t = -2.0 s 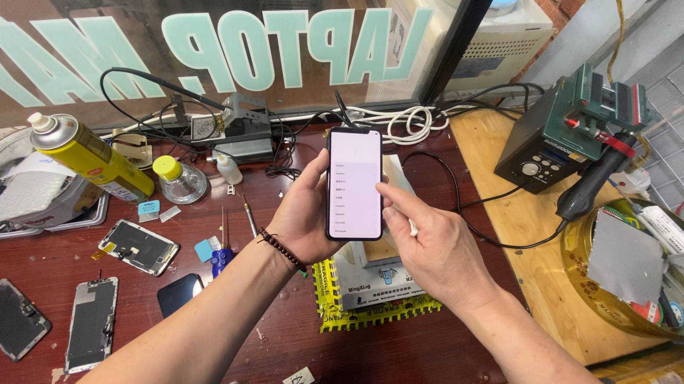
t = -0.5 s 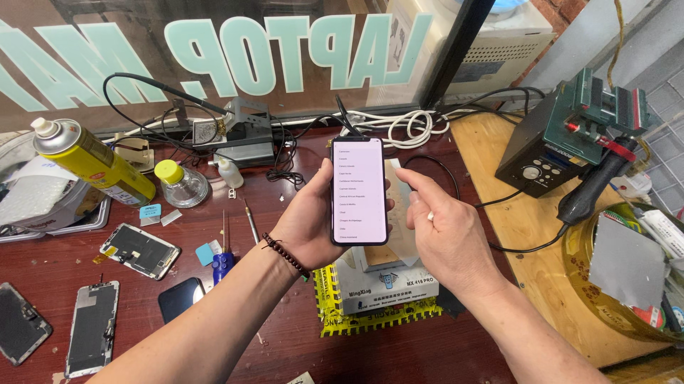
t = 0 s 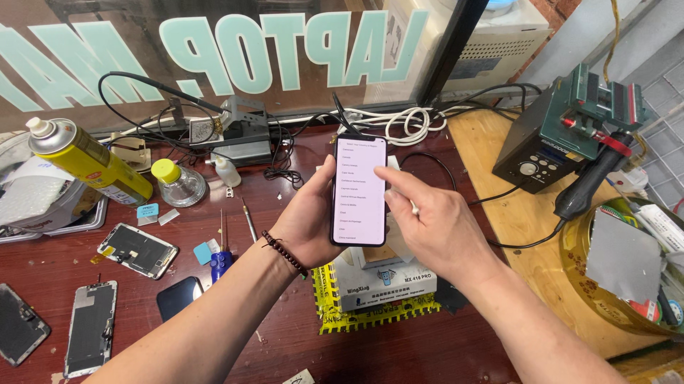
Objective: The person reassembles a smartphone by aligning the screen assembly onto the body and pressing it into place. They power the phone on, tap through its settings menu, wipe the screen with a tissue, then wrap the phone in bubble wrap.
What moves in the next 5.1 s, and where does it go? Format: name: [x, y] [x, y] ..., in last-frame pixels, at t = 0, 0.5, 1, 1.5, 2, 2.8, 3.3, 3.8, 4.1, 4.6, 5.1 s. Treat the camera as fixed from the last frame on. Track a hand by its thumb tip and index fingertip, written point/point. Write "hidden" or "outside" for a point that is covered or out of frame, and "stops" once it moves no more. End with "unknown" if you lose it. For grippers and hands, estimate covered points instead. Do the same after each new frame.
black smartphone: [359, 190] [355, 190] [359, 193] [363, 198] [370, 207] [365, 190] [366, 194] [372, 198] [361, 189] [365, 193] [365, 195]
small white tissue: [415, 210] [406, 221] [403, 246] [404, 245] [414, 236] [428, 221] [445, 193] [426, 181] [424, 235] [423, 234] [420, 239]
left hand: [331, 153]/[373, 163] [328, 154]/[370, 162] [334, 153]/[378, 166] [342, 156]/[384, 172] [357, 160]/[394, 178] [338, 158]/[385, 169] [342, 161]/[385, 169] [351, 159]/[394, 173] [340, 154]/[381, 166] [344, 157]/[383, 165] [342, 159]/[385, 173]
right hand: [387, 196]/[381, 170] [369, 223]/[363, 190] [369, 251]/[362, 221] [372, 251]/[361, 217] [382, 165]/[368, 145] [391, 230]/[392, 180] [410, 189]/[418, 148] [400, 177]/[403, 144] [385, 234]/[381, 228] [384, 235]/[378, 216] [382, 240]/[377, 225]

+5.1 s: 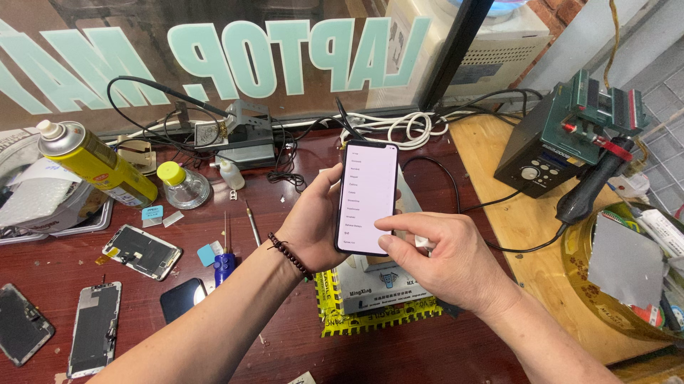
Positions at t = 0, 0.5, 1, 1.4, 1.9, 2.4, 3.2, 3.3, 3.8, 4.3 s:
black smartphone: [368, 198] [364, 203] [366, 204] [372, 213] [369, 213] [363, 209] stops
small white tissue: [422, 242] [436, 217] [437, 215] [436, 204] [427, 228] [425, 228] [432, 217] [431, 220] stops
left hand: [345, 162]/[388, 176] [336, 163]/[378, 175] [338, 167]/[378, 179] [351, 177]/[385, 188] [348, 178]/[381, 187] [341, 173]/[376, 184] stops
right hand: [384, 242]/[379, 227] [406, 207]/[400, 202] [408, 204]/[401, 200] [409, 191]/[405, 171] [390, 219]/[388, 218] [391, 217]/[384, 216] [404, 210]/[397, 205] [402, 211]/[393, 206] [403, 216]/[394, 210] [402, 218]/[391, 213]

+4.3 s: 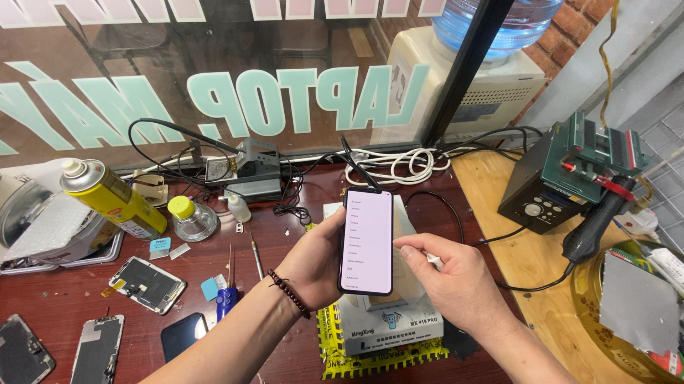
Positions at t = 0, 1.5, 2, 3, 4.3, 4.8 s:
black smartphone: [367, 242] [358, 237] [361, 229] [365, 233] [370, 239] [375, 240]
small white tissue: [434, 260] [410, 284] [408, 297] [428, 253] [425, 254] [432, 257]
left hand: [348, 207]/[378, 216] [337, 205]/[368, 212] [337, 196]/[369, 202] [344, 201]/[376, 207] [342, 201]/[382, 210] [347, 202]/[385, 212]
right hand: [405, 253]/[395, 248] [374, 278]/[367, 265] [373, 290]/[366, 278] [395, 252]/[398, 217] [397, 254]/[398, 215] [401, 256]/[403, 217]

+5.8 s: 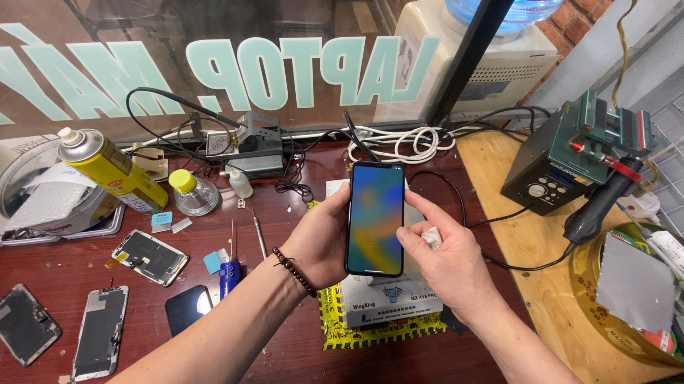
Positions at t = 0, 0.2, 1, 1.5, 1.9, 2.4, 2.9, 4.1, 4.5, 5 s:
small white tissue: [431, 237] [431, 237] [435, 224] [430, 225] [427, 225] [410, 236] [419, 237] [429, 243] [431, 243] [434, 241]
left hand: [352, 178]/[389, 192] [351, 179]/[389, 193] [341, 176]/[386, 185] [342, 180]/[382, 186] [345, 183]/[386, 190] [344, 185]/[374, 189] [351, 210]/[368, 214] [348, 235]/[363, 159] [345, 245]/[364, 178] [347, 251]/[340, 179]
right hand: [400, 234]/[401, 196] [400, 234]/[402, 196] [404, 220]/[416, 182] [406, 216]/[404, 196] [404, 219]/[404, 192] [370, 261]/[403, 184] [393, 252]/[410, 186] [408, 263]/[422, 195] stops

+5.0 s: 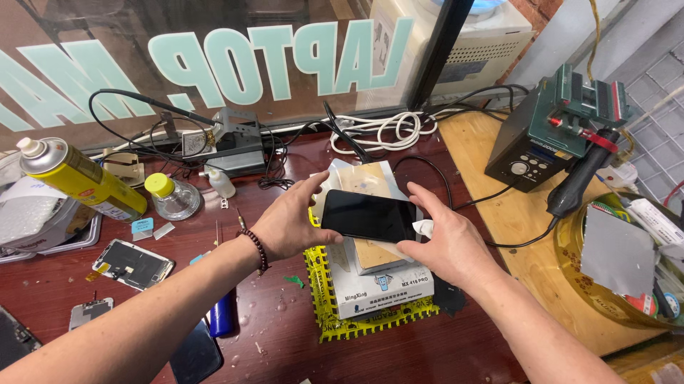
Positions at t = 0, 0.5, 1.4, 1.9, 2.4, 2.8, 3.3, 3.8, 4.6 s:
black smartphone: [369, 217] [369, 218] [356, 216] [348, 214] [362, 218] [368, 223] [364, 222] stops
small white tissue: [423, 227] [446, 212] hidden hidden hidden [397, 202] [393, 201] [385, 215] [379, 195]
left hand: [337, 244]/[325, 171] [341, 245]/[328, 178] [348, 242]/[336, 189] [348, 240]/[336, 190] [348, 239]/[339, 200] [345, 247]/[338, 199] [343, 248]/[335, 194] stops
right hand: [402, 249]/[411, 180] [425, 211]/[433, 201] [361, 195]/[359, 192] [352, 195]/[352, 195] [347, 209]/[348, 209] [394, 214]/[395, 211] [390, 214]/[390, 209] [385, 229]/[383, 220] [377, 210]/[376, 206]

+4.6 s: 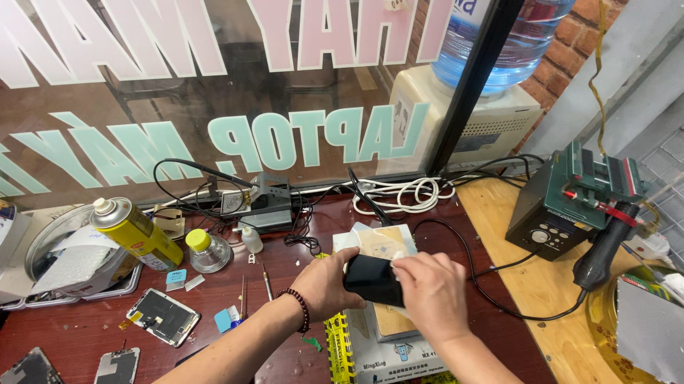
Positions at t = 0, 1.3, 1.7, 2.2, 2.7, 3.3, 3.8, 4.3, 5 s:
black smartphone: [381, 281] [382, 277] [390, 279] [391, 279] [395, 280] [395, 280] [389, 272] [384, 267] [383, 266]
small white tissue: [399, 257] [401, 256] [427, 264] [431, 273] [459, 277] [473, 365] [473, 365] hidden hidden
left hand: [361, 308]/[354, 250] [361, 304]/[355, 249] [363, 304]/[357, 246] [365, 305]/[356, 247] [366, 305]/[361, 245] [364, 297]/[372, 252] [372, 236]/[369, 243] [362, 230]/[368, 242] [360, 225]/[372, 244]
right hand: [396, 270]/[396, 266] [402, 265]/[401, 263] [427, 273]/[428, 269] [431, 280]/[432, 277] [463, 271]/[465, 272] [443, 299]/[438, 306] [440, 287]/[431, 294] [403, 275]/[396, 257] [391, 277]/[386, 258]

